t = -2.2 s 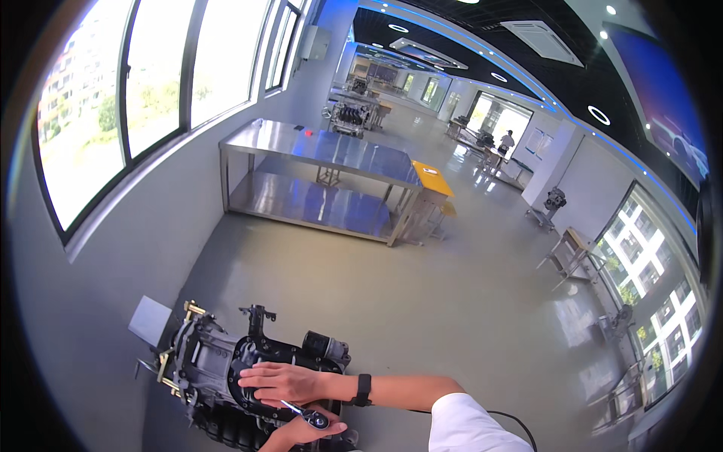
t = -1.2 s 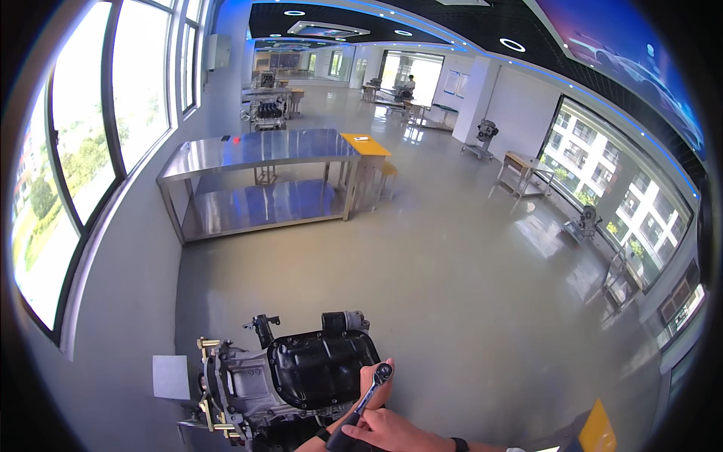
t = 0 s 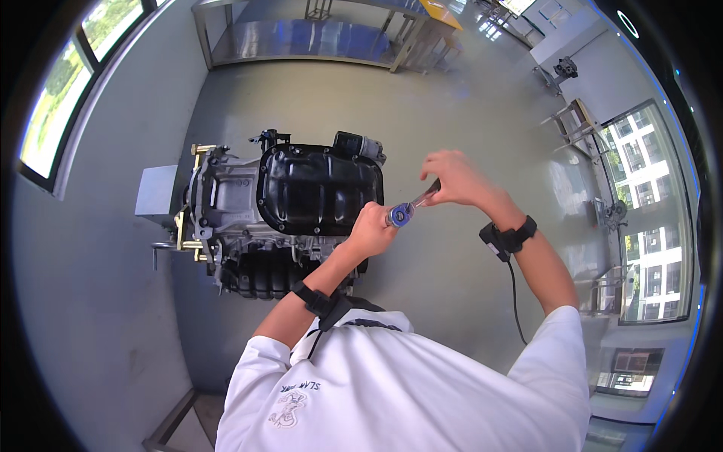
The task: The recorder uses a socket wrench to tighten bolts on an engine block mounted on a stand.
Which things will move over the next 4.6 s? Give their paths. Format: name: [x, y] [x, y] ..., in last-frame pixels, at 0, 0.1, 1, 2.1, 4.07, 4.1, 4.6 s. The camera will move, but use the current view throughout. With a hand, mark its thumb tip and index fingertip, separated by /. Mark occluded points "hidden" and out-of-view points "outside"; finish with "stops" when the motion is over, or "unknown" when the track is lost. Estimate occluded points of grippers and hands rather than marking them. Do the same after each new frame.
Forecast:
ratchet socket wrench with black handle: [418, 200] [401, 175] [344, 183] [381, 172] [400, 230] [399, 232] [311, 209]
left hand: [398, 217]/[390, 221] [400, 211]/[388, 219] [397, 203]/[385, 217] [412, 212]/[401, 219] [381, 199]/[370, 218] [379, 199]/[368, 218] [373, 195]/[368, 200]
right hand: [425, 194]/[428, 172] [406, 159]/[408, 120] [372, 216]/[368, 199] [386, 192]/[396, 188] [392, 283]/[379, 266] [396, 275]/[381, 259] [354, 217]/[350, 205]

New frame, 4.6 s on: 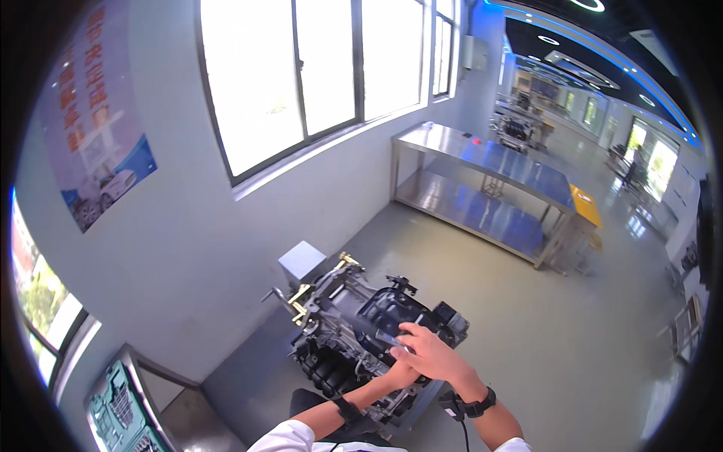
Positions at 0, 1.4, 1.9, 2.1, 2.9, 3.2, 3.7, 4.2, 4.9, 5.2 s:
ratchet socket wrench with black handle: [382, 336] [450, 328] [440, 319] [407, 386] [459, 332] [494, 353] [490, 390] [479, 405] [460, 340] [390, 383]
left hand: [432, 353]/[428, 357] [446, 355]/[439, 360] [451, 365]/[446, 368] [451, 364]/[449, 361] [460, 375]/[457, 373] [479, 391]/[478, 387] [478, 373]/[476, 374] [469, 379]/[475, 374] [457, 377]/[449, 380] [452, 364]/[441, 375]
right hand: [400, 352]/[407, 347] [447, 359]/[450, 338] [448, 375]/[454, 351] [420, 380]/[425, 360] [453, 366]/[452, 355] [488, 348]/[497, 336] [492, 376]/[489, 402] [476, 386]/[470, 409] [467, 329]/[471, 288] [388, 384]/[390, 348]

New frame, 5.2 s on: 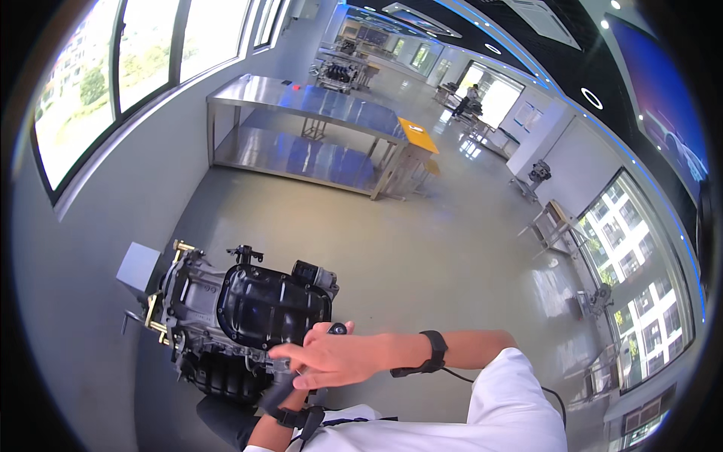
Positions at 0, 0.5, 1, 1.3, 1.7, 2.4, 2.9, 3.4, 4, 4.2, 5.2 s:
ratchet socket wrench with black handle: [298, 373] [312, 327] [332, 298] [292, 346] [371, 307] [346, 318] [313, 339] [382, 362] [313, 284] [365, 354] [362, 301]
left hand: [345, 325]/[339, 339] [365, 331]/[360, 340] [336, 321]/[334, 337] [356, 327]/[355, 331] [368, 339]/[364, 340] [369, 328]/[362, 334] [360, 327]/[357, 325] [352, 325]/[349, 331] [343, 310]/[336, 327] [349, 313]/[341, 327] [350, 331]/[343, 338]
right hand: [303, 382]/[280, 340] [326, 337]/[313, 295] [346, 339]/[337, 291] [306, 368]/[283, 330] [337, 337]/[331, 284] [329, 324]/[319, 279] [329, 340]/[315, 299] [346, 366]/[330, 329] [391, 281]/[387, 263] [407, 273]/[404, 268] [369, 315]/[367, 290]

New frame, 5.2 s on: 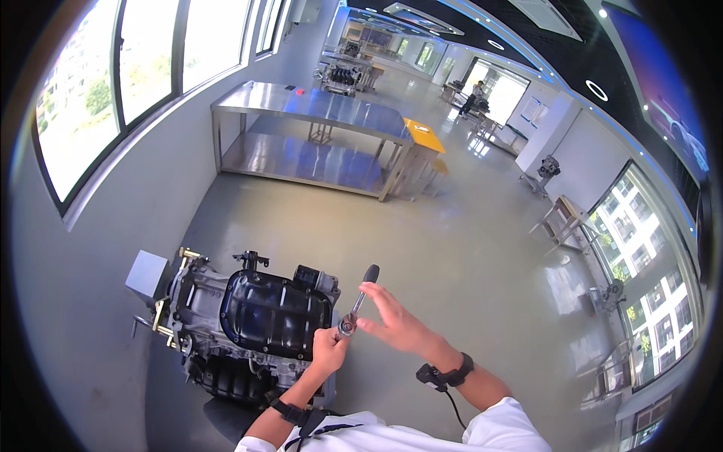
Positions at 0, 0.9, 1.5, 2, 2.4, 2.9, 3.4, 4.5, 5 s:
ratchet socket wrench with black handle: [358, 303] [374, 320] [383, 331] [333, 373] [313, 334] [334, 368] [373, 372] [332, 291] [366, 389]
left hand: [348, 333]/[341, 340] [365, 330]/[360, 338] [359, 343]/[355, 347] [356, 326]/[359, 325] [360, 333]/[360, 334] [364, 335]/[361, 335] [363, 333]/[359, 336] [353, 325]/[347, 336] [359, 342]/[354, 344]
right hand: [362, 317]/[362, 292] [360, 327]/[387, 320] [386, 325]/[398, 320] [321, 349]/[328, 342] [329, 350]/[332, 331] [343, 360]/[345, 346] [356, 368]/[353, 347] [352, 351]/[351, 328] [345, 358]/[343, 327]

